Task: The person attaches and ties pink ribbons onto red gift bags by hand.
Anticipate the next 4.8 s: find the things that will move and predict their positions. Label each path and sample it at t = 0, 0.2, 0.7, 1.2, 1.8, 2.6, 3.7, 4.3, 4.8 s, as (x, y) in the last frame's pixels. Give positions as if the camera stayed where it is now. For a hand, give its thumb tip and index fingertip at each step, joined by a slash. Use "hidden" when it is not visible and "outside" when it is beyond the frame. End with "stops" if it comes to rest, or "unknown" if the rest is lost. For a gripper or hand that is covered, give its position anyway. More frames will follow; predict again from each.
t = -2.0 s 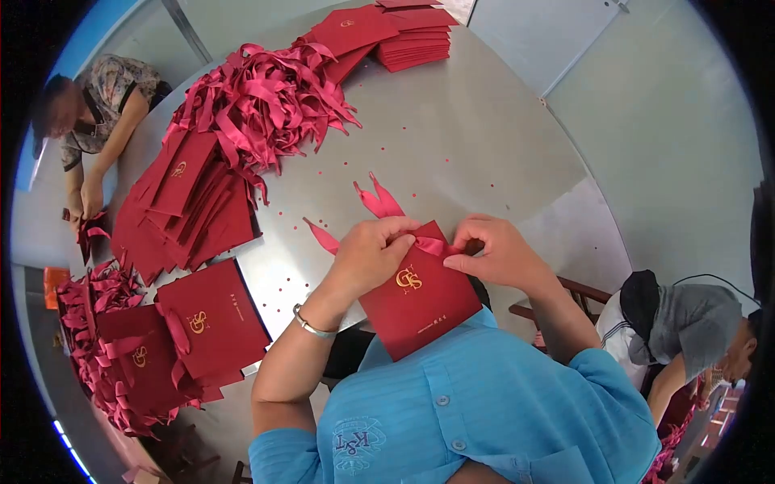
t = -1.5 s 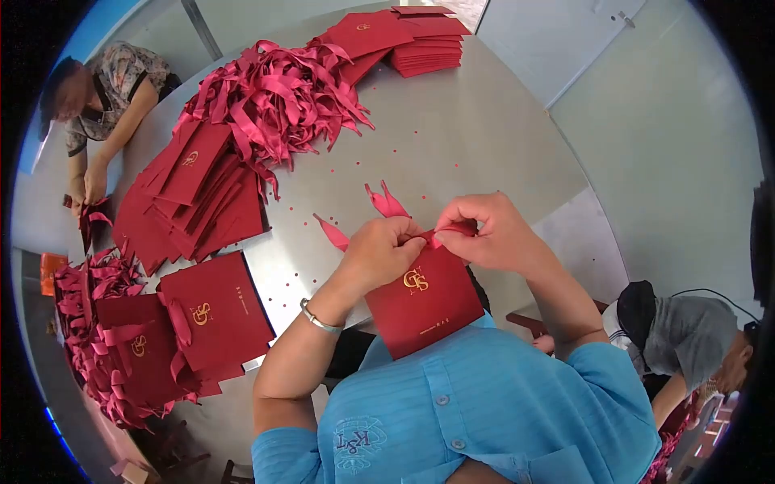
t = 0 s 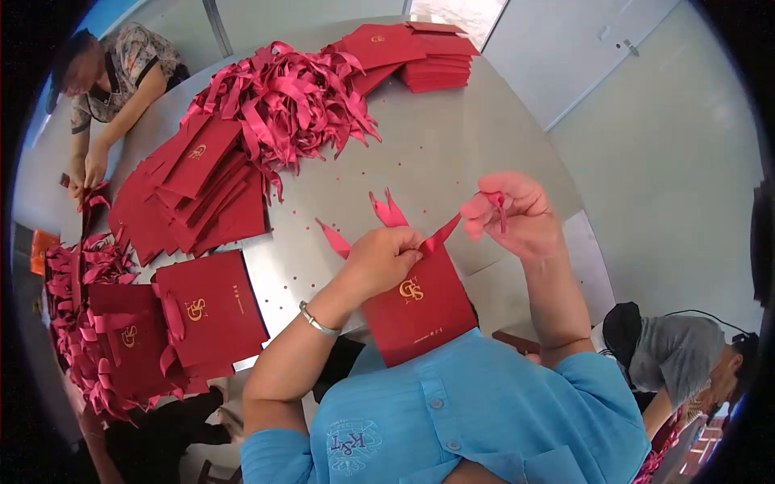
pink satin ribbon: (446, 230) (444, 230) (448, 222) (430, 266) (438, 262) (441, 277) (454, 283) stops
left hand: (415, 253)/(417, 252) (413, 254)/(415, 253) (412, 254)/(414, 251) (403, 253)/(400, 240) (373, 256)/(382, 250) (377, 259)/(394, 252) (385, 271)/(401, 248) (403, 276)/(411, 258) (393, 290)/(407, 279)
right hand: (497, 224)/(477, 181) (492, 199)/(468, 168) (492, 160)/(464, 162) (421, 233)/(413, 228) (421, 213)/(415, 212) (417, 244)/(413, 242) (436, 245)/(433, 241) (439, 246)/(436, 242) (434, 252)/(432, 249)

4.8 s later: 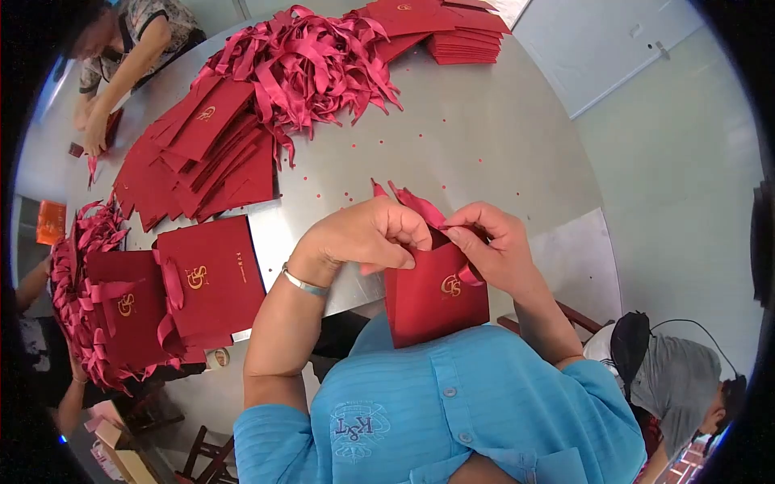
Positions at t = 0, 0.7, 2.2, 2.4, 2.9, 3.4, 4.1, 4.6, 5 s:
pink satin ribbon: (470, 273) (472, 274) (468, 279) (468, 276) (441, 247) (452, 264) (440, 255) (444, 261) (446, 265)
left hand: (405, 270)/(421, 258) (418, 263)/(432, 256) (426, 270)/(424, 263) (424, 259)/(421, 258) (420, 247)/(425, 252) (425, 251)/(421, 253) (419, 260)/(426, 254) (420, 252)/(429, 255) (416, 250)/(427, 252)
right hand: (452, 232)/(450, 229) (457, 231)/(454, 229) (455, 235)/(455, 231) (459, 233)/(458, 227) (450, 251)/(451, 247) (455, 245)/(455, 241) (455, 257)/(457, 259) (453, 253)/(455, 253) (436, 249)/(436, 248)

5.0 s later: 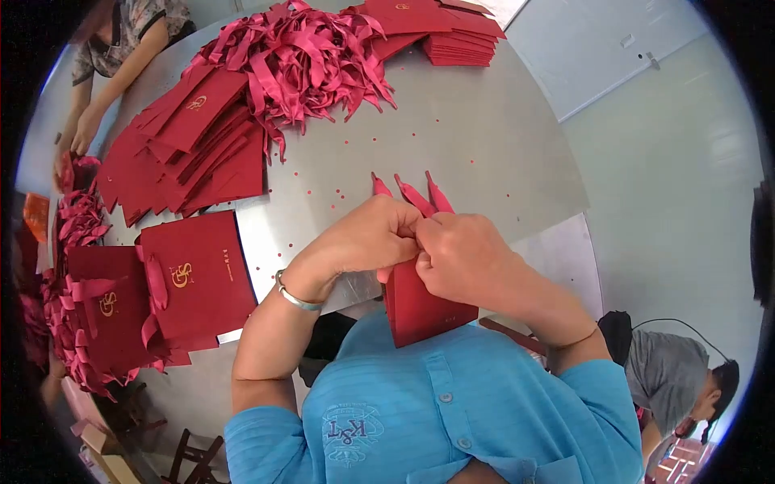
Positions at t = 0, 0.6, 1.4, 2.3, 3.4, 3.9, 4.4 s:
red gift bag with gold logo: (425, 299) (444, 282) (442, 284) (450, 282) (466, 277) (444, 272) (429, 279)
pink satin ribbon: (443, 262) (446, 268) (443, 291) (440, 291) (427, 249) (438, 233) (422, 241)
left hand: (412, 248)/(423, 250) (414, 250)/(423, 249) (423, 255)/(432, 250) (419, 257)/(419, 245) (422, 263)/(421, 249) (407, 236)/(407, 230) (413, 212)/(380, 229)
right hand: (432, 247)/(433, 245) (473, 202)/(472, 204) (442, 239)/(415, 218) (435, 248)/(408, 235) (427, 167)/(428, 159) (477, 212)/(476, 209) (461, 233)/(456, 221)

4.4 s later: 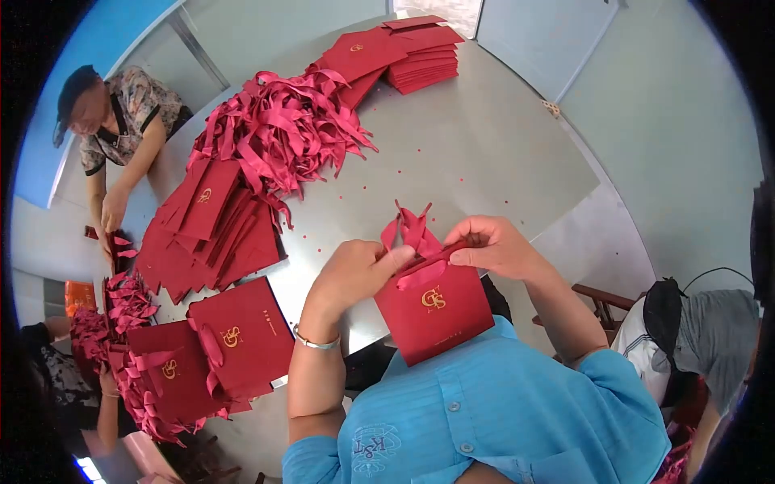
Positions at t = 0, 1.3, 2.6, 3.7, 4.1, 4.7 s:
red gift bag with gold logo: (434, 306) (415, 313) (435, 261) (442, 265) (451, 270) (478, 284)
pink satin ribbon: (420, 273) (402, 287) (434, 242) (447, 234) (453, 241) (472, 264)
left hand: (404, 250)/(383, 270) (327, 198)/(342, 200) (417, 251)/(411, 231) (422, 253)/(419, 229) (427, 257)/(413, 229) (453, 269)/(443, 249)
right hand: (454, 257)/(448, 246) (446, 269)/(441, 253) (466, 238)/(447, 218) (490, 165)/(481, 155) (493, 218)/(501, 217) (511, 234)/(511, 237)

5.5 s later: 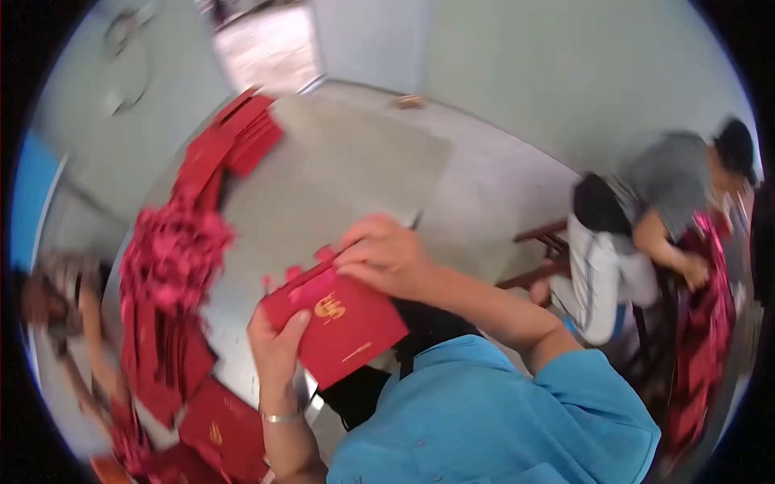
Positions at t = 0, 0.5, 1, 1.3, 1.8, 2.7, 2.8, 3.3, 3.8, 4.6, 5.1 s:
red gift bag with gold logo: (338, 323) (352, 339) (351, 408) (341, 428) (352, 447) outside outside (190, 478) (187, 469) stops
pink satin ribbon: (315, 287) (320, 324) (310, 409) (302, 436) (324, 463) outside hidden outside (166, 477) stops
left hand: (303, 311)/(292, 289) (303, 350)/(296, 335) (312, 423)/(303, 416) (305, 448)/(294, 443) (328, 472)/(318, 471) outside unknown
right hand: (346, 269)/(346, 262) (340, 296)/(329, 277) (321, 407)/(293, 398) (304, 426)/(269, 403) (325, 453)/(303, 443) (230, 377)/(236, 379) (233, 365)/(238, 367) (248, 372)/(248, 368) (250, 375)/(251, 373) (233, 306)/(229, 307) (232, 228)/(231, 216)

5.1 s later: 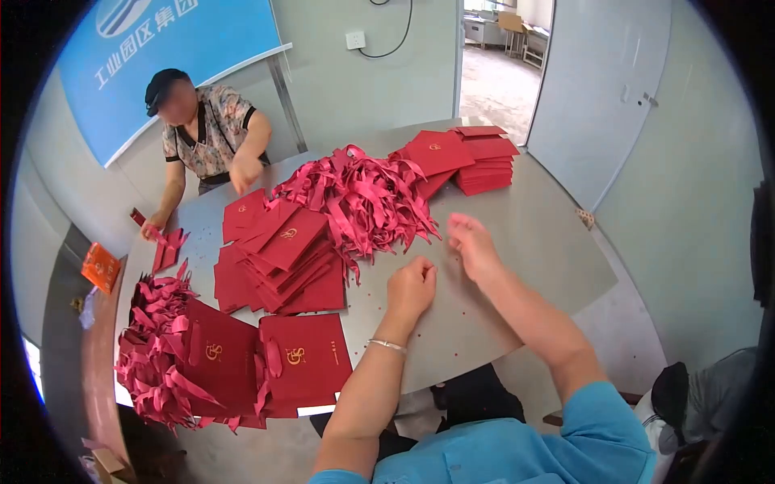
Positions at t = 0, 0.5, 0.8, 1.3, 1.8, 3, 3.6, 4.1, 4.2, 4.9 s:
red gift bag with gold logo: (438, 152) (432, 151) (449, 149) (407, 238) (427, 243) (441, 253) (446, 248) (449, 320) (445, 312) (442, 319)
left hand: (433, 268)/(428, 267) (433, 269)/(429, 268) (434, 270)/(430, 270) (387, 240)/(379, 234) (411, 254)/(403, 242) (436, 266)/(407, 229) (432, 266)/(431, 259) (425, 277)/(422, 275) (416, 268)/(415, 269) (438, 280)/(428, 283)
right hand: (450, 227)/(451, 216) (440, 171)/(432, 146) (450, 170)/(440, 151) (417, 278)/(397, 252) (437, 255)/(449, 210) (445, 265)/(455, 259) (449, 261)/(461, 243) (496, 283)/(495, 276) (480, 259)/(483, 268) (436, 264)/(435, 268)

